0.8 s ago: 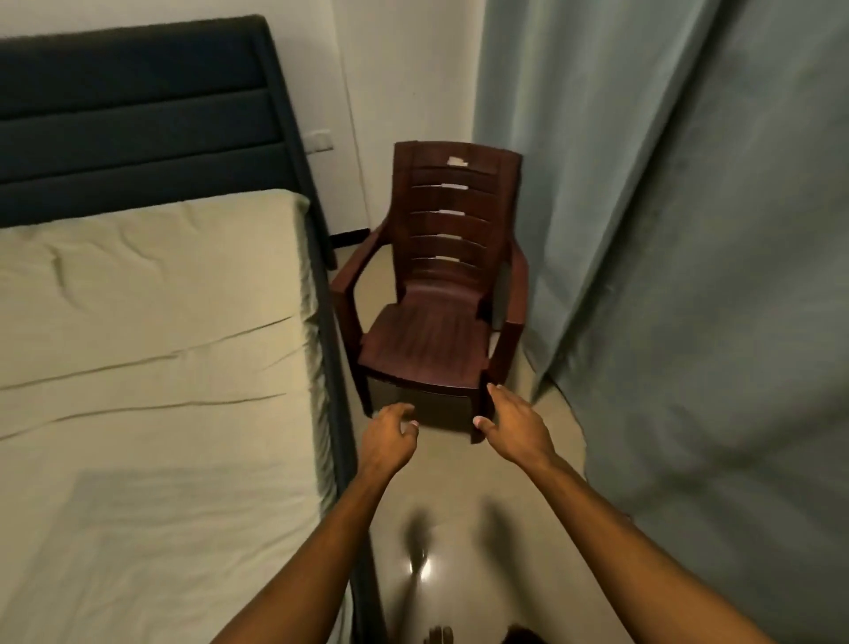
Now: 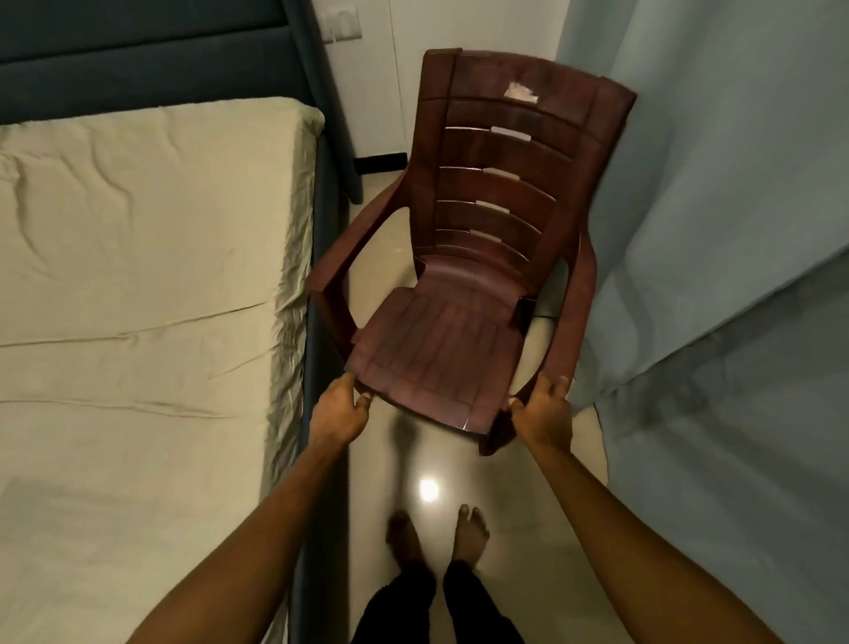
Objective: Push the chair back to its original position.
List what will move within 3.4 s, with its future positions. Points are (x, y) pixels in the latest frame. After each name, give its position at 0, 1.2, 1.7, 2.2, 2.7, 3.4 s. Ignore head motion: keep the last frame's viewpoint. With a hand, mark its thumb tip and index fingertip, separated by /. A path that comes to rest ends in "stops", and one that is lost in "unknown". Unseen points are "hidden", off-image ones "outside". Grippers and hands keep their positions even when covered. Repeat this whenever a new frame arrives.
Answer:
maroon plastic armchair: (464, 281) (440, 244) (438, 254) (441, 260) (436, 215) (430, 145)
left hand: (367, 395)/(361, 381) (332, 327)/(311, 300) (418, 417)/(418, 379) (425, 413)/(426, 370) (433, 357)/(429, 314) (427, 281)/(426, 245)
right hand: (511, 399)/(540, 378) (560, 316)/(567, 286) (487, 436)/(477, 394) (490, 419)/(473, 385) (482, 348)/(469, 312) (473, 273)/(464, 234)

